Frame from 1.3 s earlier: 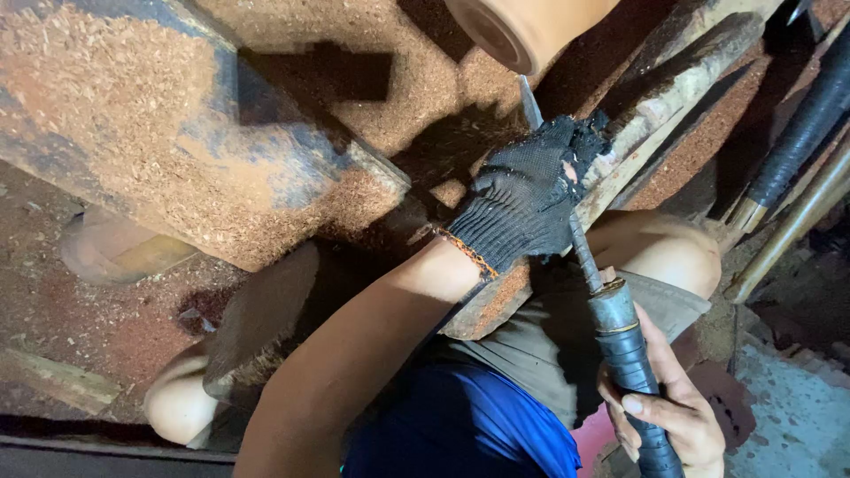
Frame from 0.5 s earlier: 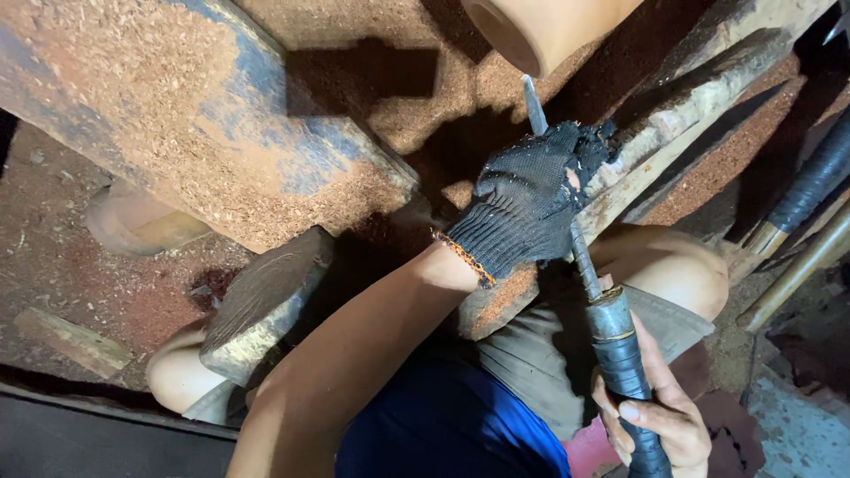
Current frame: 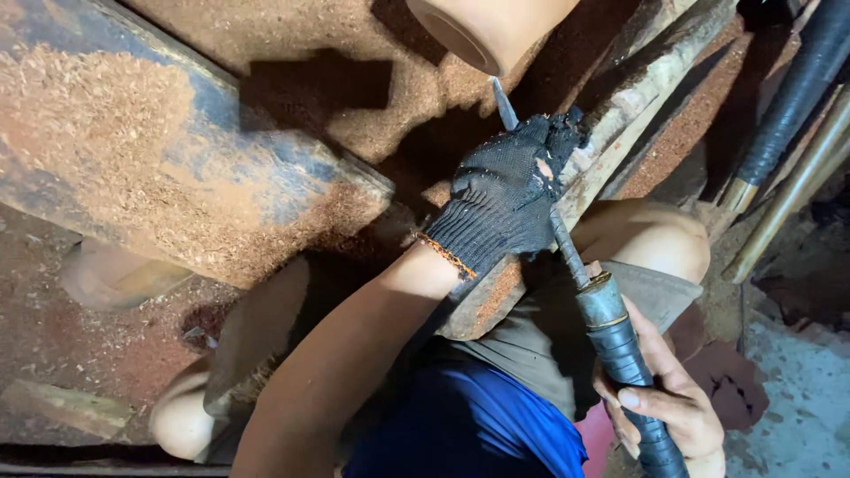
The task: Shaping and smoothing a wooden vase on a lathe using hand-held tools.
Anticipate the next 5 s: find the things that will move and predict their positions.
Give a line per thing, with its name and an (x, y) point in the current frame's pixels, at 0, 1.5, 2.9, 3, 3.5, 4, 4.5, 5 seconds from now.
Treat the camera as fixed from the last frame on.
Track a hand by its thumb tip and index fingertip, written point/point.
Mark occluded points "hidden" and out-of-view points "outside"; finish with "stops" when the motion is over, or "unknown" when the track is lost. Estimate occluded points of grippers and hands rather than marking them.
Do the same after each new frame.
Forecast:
turning chisel with black-wrapped handle: (600, 301) (607, 299) (632, 255) (632, 258) (646, 237) (660, 170) (646, 167) (641, 176)
left hand: (546, 227)/(565, 127) (556, 206)/(577, 143) (491, 64)/outside (495, 70)/outside (486, 111)/(446, 49) (577, 93)/(594, 50) (534, 64)/(517, 34) (555, 94)/(552, 51)
right hand: (625, 400)/(612, 299) (640, 392)/(615, 292) (677, 312)/(653, 254) (677, 314)/(653, 254) (684, 305)/(661, 235) (691, 215)/(680, 212) (715, 226)/(669, 145) (686, 228)/(658, 154)

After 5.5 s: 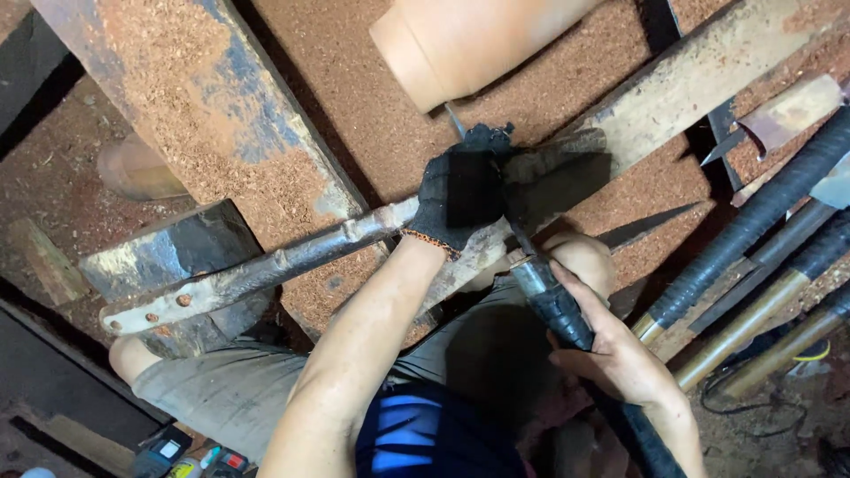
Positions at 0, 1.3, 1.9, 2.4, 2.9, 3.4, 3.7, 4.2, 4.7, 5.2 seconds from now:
left hand: (496, 176)/(509, 135) (482, 180)/(489, 158) (485, 180)/(498, 141) (482, 175)/(489, 145) (482, 173)/(485, 152) (489, 183)/(492, 154) (485, 198)/(486, 165) (485, 191)/(477, 165) (487, 184)/(490, 164) (494, 203)/(474, 142)
right hand: (554, 363)/(551, 273) (567, 355)/(551, 268) (537, 366)/(534, 282) (554, 356)/(540, 266) (555, 353)/(547, 264) (545, 354)/(541, 272) (584, 352)/(559, 266) (576, 362)/(553, 272) (552, 365)/(544, 287) (583, 359)/(561, 276)

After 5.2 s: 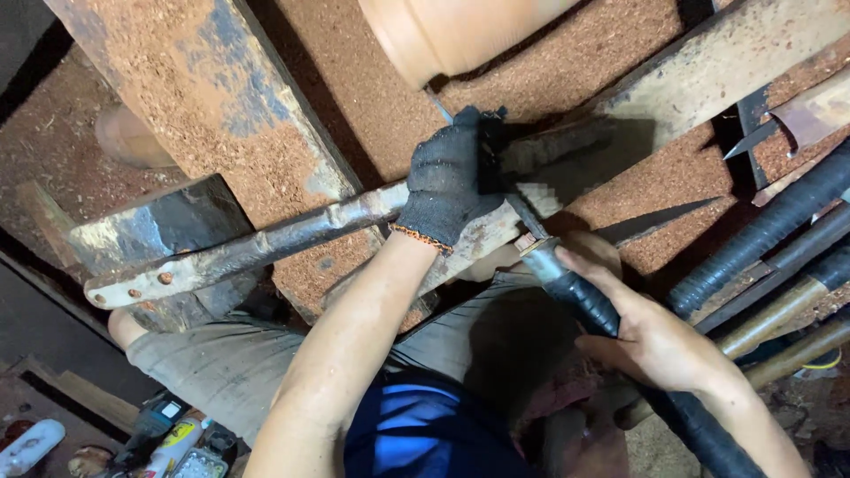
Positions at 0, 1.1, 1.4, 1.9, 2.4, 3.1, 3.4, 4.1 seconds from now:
turning chisel with black-wrapped handle: (546, 262) (532, 264) (525, 267) (534, 265) (529, 262) (548, 256) stops
left hand: (497, 177)/(478, 110) (491, 160)/(495, 125) (492, 161)/(490, 121) (493, 172)/(480, 127) (492, 160)/(499, 121) (478, 168)/(489, 137) (474, 170)/(478, 133) (479, 170)/(478, 144)
right hand: (578, 346)/(561, 259) (554, 351)/(552, 264) (545, 354)/(542, 264) (565, 355)/(549, 263) (548, 343)/(544, 261) (610, 332)/(568, 233) (609, 337)/(572, 237) (604, 333)/(569, 243)

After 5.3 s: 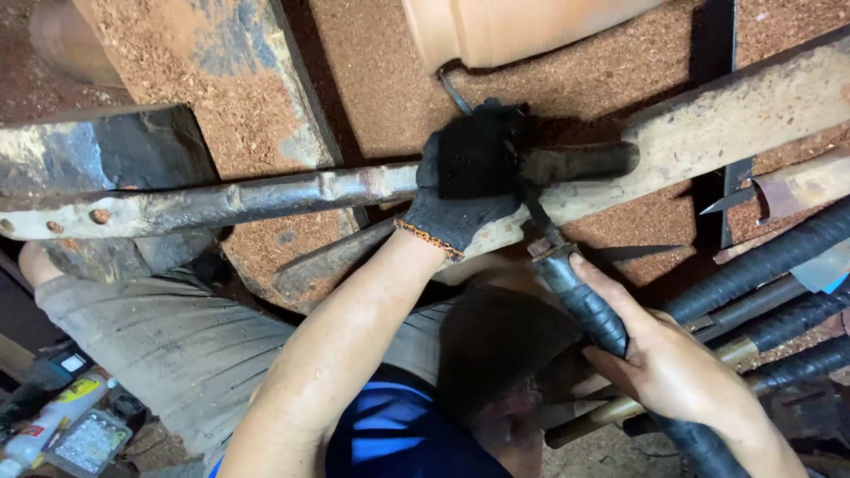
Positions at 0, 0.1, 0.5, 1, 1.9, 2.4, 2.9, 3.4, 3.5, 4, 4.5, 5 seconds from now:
left hand: (514, 163)/(526, 110) (505, 159)/(514, 125) (507, 161)/(509, 140) (514, 165)/(518, 130) (518, 144)/(517, 117) (513, 163)/(518, 121) (510, 158)/(519, 120) (529, 162)/(527, 118) (519, 148)/(522, 119) (504, 154)/(506, 126) (518, 172)/(505, 147) (516, 174)/(505, 144)
right hand: (587, 358)/(575, 261) (584, 359)/(581, 267) (602, 357)/(585, 265) (591, 351)/(578, 265) (566, 357)/(565, 258) (576, 344)/(570, 265) (580, 343)/(569, 262) (571, 353)/(566, 262) (570, 354)/(566, 262) (597, 352)/(577, 260) (608, 348)/(585, 260) (591, 350)/(579, 264)

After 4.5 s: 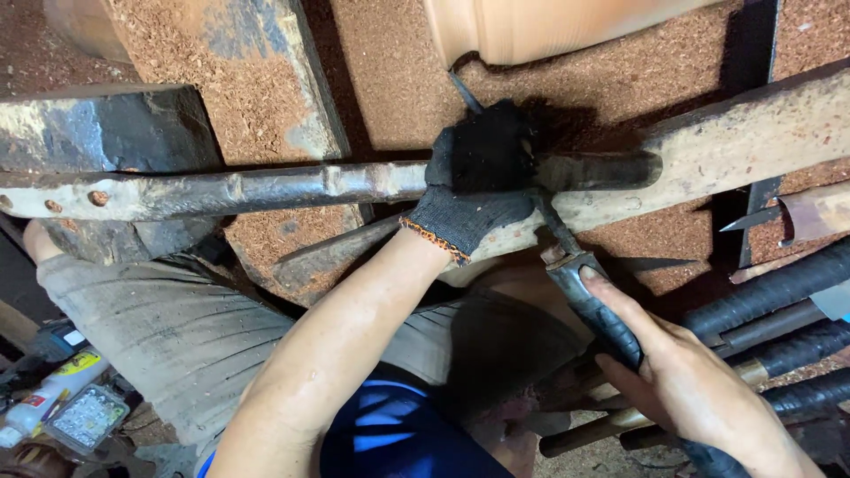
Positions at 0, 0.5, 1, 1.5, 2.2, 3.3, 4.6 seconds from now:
turning chisel with black-wrapped handle: (576, 278) (567, 278) (558, 281) (566, 280) (567, 278) (549, 275) (555, 273)
left hand: (532, 178)/(522, 151) (530, 180)/(522, 148) (528, 162)/(525, 144) (525, 174)/(520, 162) (526, 171)/(519, 158) (529, 159)/(530, 135) (521, 164)/(514, 143)
right hand: (602, 367)/(590, 276) (585, 366)/(583, 277) (573, 364)/(571, 274) (584, 364)/(577, 272) (588, 363)/(579, 270) (561, 362)/(564, 274) (581, 359)/(570, 267)

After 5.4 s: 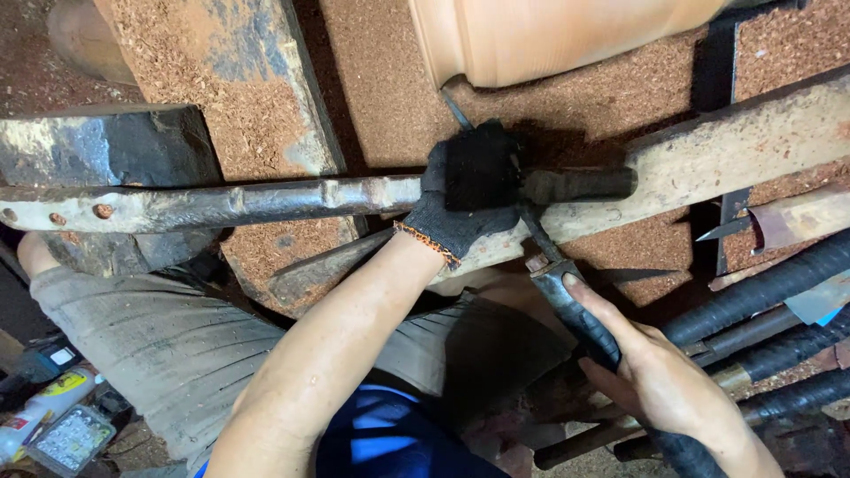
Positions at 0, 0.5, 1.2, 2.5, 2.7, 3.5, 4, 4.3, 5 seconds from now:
turning chisel with black-wrapped handle: (555, 284) (553, 285) (546, 287) (560, 284) (560, 283) (559, 283) (554, 289) (549, 292) (545, 308)
left hand: (514, 180)/(508, 163) (517, 178)/(510, 158) (524, 173)/(523, 149) (518, 180)/(507, 160) (518, 179)/(509, 162) (516, 182)/(508, 162) (518, 180)/(510, 165) (515, 177)/(508, 160) (508, 195)/(524, 149)
right hand: (584, 367)/(566, 278) (575, 368)/(567, 285) (558, 368)/(561, 284) (587, 361)/(572, 275) (585, 363)/(573, 272) (583, 362)/(567, 277) (577, 365)/(565, 280) (567, 369)/(564, 286) (556, 382)/(553, 294)

